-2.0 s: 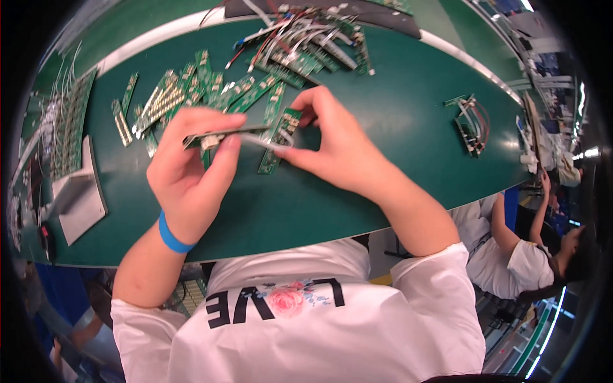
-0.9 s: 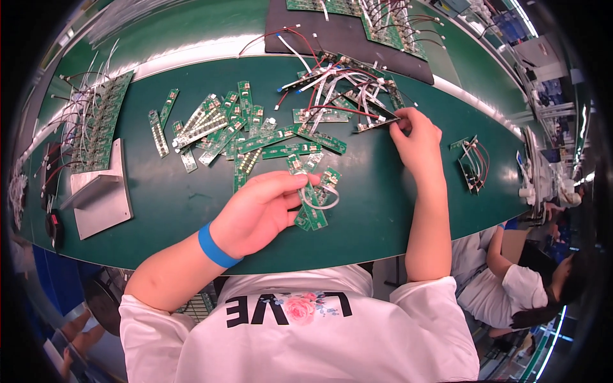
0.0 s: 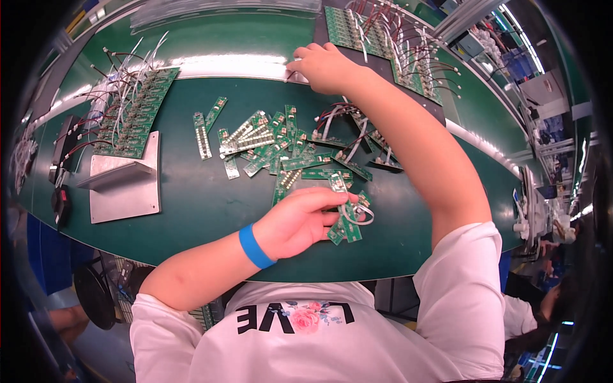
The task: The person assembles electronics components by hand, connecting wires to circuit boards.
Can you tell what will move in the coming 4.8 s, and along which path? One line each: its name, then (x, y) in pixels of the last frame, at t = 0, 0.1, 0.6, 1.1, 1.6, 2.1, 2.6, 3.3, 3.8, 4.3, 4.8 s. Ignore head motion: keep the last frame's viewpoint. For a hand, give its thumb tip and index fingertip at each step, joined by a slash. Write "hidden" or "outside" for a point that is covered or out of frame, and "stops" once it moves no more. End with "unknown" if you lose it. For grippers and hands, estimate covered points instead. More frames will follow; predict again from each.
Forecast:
narrow green LED board with USB port: (345, 207) (344, 208) (335, 192) (336, 204) (309, 175) (315, 176) (324, 193) (331, 202) (334, 205) (331, 174) (337, 216)
green control board with white ribbon cable: (351, 216) (349, 217) (345, 192) (350, 205) (348, 224) (332, 212) (345, 201) hidden hidden (337, 205) (351, 216)
red and black wire with white plugs: (290, 75) (290, 76) (438, 137) (388, 201) (377, 212) (368, 201) (362, 212) (348, 207) (346, 209) (360, 195) (362, 195)
left hand: (341, 195)/(354, 197) (341, 195)/(353, 198) (336, 188)/(348, 184) (335, 192)/(353, 192) (319, 173)/(325, 153) (325, 184)/(330, 161) (323, 203)/(336, 172) (320, 209)/(342, 186) (321, 215)/(343, 199) (326, 184)/(342, 162) (314, 212)/(305, 187)
right hand: (308, 72)/(298, 68) (303, 74)/(299, 70) (466, 81)/(451, 68) (379, 192)/(369, 187) (357, 208)/(357, 211) (365, 205)/(368, 202) (361, 216)/(360, 205) (357, 215)/(357, 202) (353, 219)/(355, 207) (353, 205)/(359, 203) (388, 191)/(355, 222)

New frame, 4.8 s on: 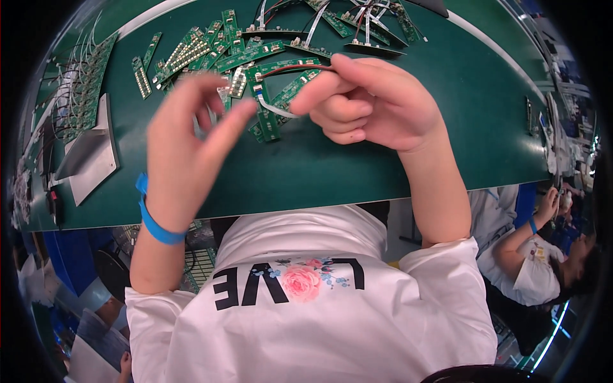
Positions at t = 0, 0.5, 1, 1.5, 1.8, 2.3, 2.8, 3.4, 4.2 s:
narrow green LED board with USB port: (262, 103) (278, 75) (294, 51) (287, 25) (285, 30) (280, 31) (279, 40) (282, 34) (293, 35)
green control board with white ribbon cable: (285, 100) (280, 110) (266, 89) (252, 78) (250, 81) (237, 82) (225, 77) (222, 97) (229, 116)
red and black wire with white plugs: (302, 67) (328, 58) (337, 42) (319, 21) (310, 29) (317, 32) (329, 37) (330, 34) (328, 42)
left hand: (255, 113)/(235, 84) (274, 127)/(267, 104) (260, 98)/(264, 79) (232, 57)/(254, 53) (228, 70)/(266, 64) (230, 68)/(263, 61) (223, 77)/(254, 48) (253, 109)/(239, 55) (251, 114)/(238, 70)
right hand: (346, 55)/(294, 108) (317, 89)/(287, 96) (314, 84)/(292, 84) (304, 51)/(285, 54) (288, 66)/(270, 61) (297, 76)/(282, 59) (304, 84)/(296, 66) (294, 78)/(291, 62) (285, 74)/(280, 60)

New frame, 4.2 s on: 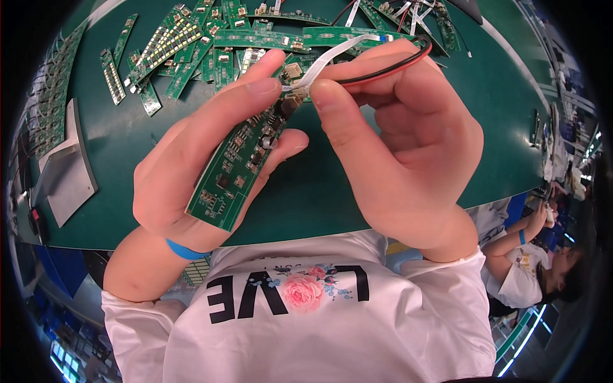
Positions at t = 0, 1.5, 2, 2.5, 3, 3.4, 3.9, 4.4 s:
narrow green LED board with USB port: (350, 37) (317, 54) (341, 50) (356, 44) (341, 33) (373, 25) (352, 30) (362, 54)
green control board with white ribbon cable: (244, 153) (217, 153) (229, 162) (234, 160) (213, 99) (257, 99) (285, 118) (283, 114)
red and black wire with white plugs: (402, 63) (408, 66) (416, 75) (408, 70) (433, 55) (438, 82) (432, 105) (395, 100)
left hand: (273, 146)/(257, 81) (278, 172)/(242, 57) (282, 187)/(248, 83) (280, 170)/(247, 87) (232, 138)/(232, 38) (224, 81)/(289, 77) (258, 91)/(315, 107) (253, 84)/(309, 110)
right hand: (330, 95)/(325, 74) (337, 93)/(329, 82) (329, 107)/(328, 83) (321, 109)/(320, 83) (369, 87)/(361, 71) (340, 141)/(335, 118) (345, 178)/(336, 159) (324, 167)/(316, 146)

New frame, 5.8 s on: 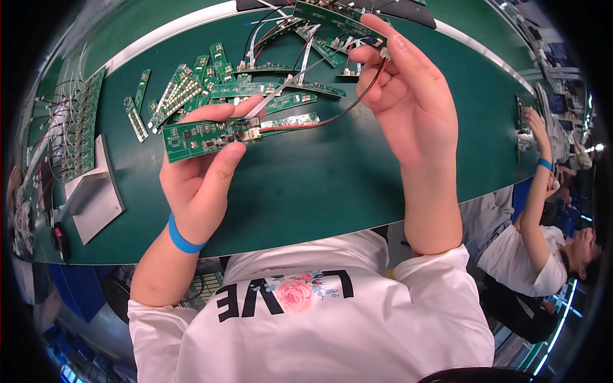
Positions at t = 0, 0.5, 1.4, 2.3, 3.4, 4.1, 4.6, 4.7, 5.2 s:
narrow green LED board with USB port: (340, 21) (504, 92) (521, 109) stops
green control board with white ribbon cable: (213, 137) (467, 121) (490, 120) stops
narrow green LED board with sockets: (287, 123) (287, 123) (287, 123) (298, 117) (318, 186) (306, 161) (299, 165) (300, 166) (300, 159)
green circuit board with blue-tipped ribbon and red wire: (316, 88) (316, 88) (316, 88) (316, 88) (316, 88) (308, 102) (343, 108) (337, 110) (388, 104)
left hand: (247, 155)/(237, 111) (284, 151)/(284, 136) (299, 88)/(302, 68) (299, 156)/(280, 115) (287, 205)/(291, 193) (287, 173)/(289, 160) (280, 170)/(282, 158) (282, 171)/(284, 159) (284, 164)/(284, 154)
right hand: (407, 44)/(363, 21) (520, 115)/(511, 106) (352, 120)/(357, 115) (302, 121)/(277, 117) (323, 118)/(320, 111) (327, 93)/(305, 72) (371, 107)/(355, 83) (377, 116)/(360, 79) (434, 71)/(427, 34)

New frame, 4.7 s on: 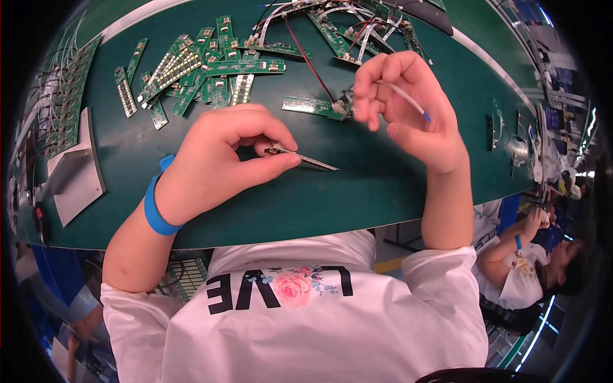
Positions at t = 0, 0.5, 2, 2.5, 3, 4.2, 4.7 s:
narrow green LED board with sockets: (303, 159) (305, 151) (270, 56) (263, 52) (284, 71) (298, 124) (298, 117)
green circuit board with blue-tipped ribbon and red wire: (347, 102) (401, 103) (367, 120) (364, 139) (366, 134) (368, 120) hidden
left hand: (281, 162)/(286, 150) (286, 155)/(286, 144) (234, 83)/(237, 61) (225, 76)/(232, 56) (249, 92)/(250, 70) (281, 140)/(286, 116) (284, 143)/(290, 105)
right hand: (392, 116)/(384, 75) (457, 81)/(458, 42) (417, 121)/(405, 88) (358, 163)/(370, 149) (374, 108)/(376, 106) (332, 119)/(339, 116) (324, 113)/(326, 113)

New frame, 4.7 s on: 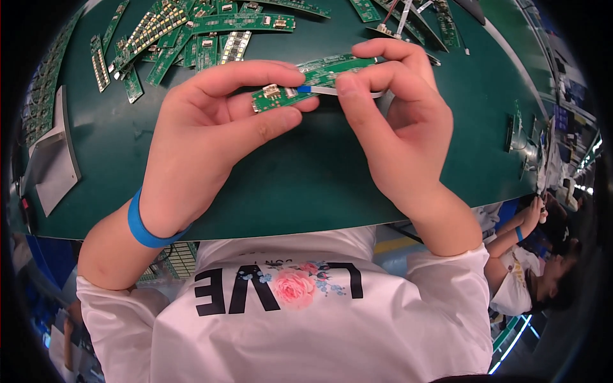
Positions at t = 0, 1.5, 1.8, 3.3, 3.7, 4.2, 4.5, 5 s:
green circuit board with blue-tipped ribbon and red wire: hidden (374, 99) (375, 101) (373, 98) (372, 99) (372, 101) (366, 111) (364, 113)
left hand: (287, 121)/(299, 72) (275, 98)/(296, 70) (277, 98)/(298, 70) (273, 93)/(291, 68) (271, 93)/(289, 70) (271, 91)/(289, 69) (271, 94)/(289, 71) (272, 97)/(287, 76)
right hand: (344, 86)/(346, 87) (332, 85)/(337, 84) (332, 86)/(338, 84) (330, 84)/(333, 81) (328, 85)/(331, 82) (324, 88)/(328, 84) (316, 99)/(321, 91) (314, 99)/(320, 93)

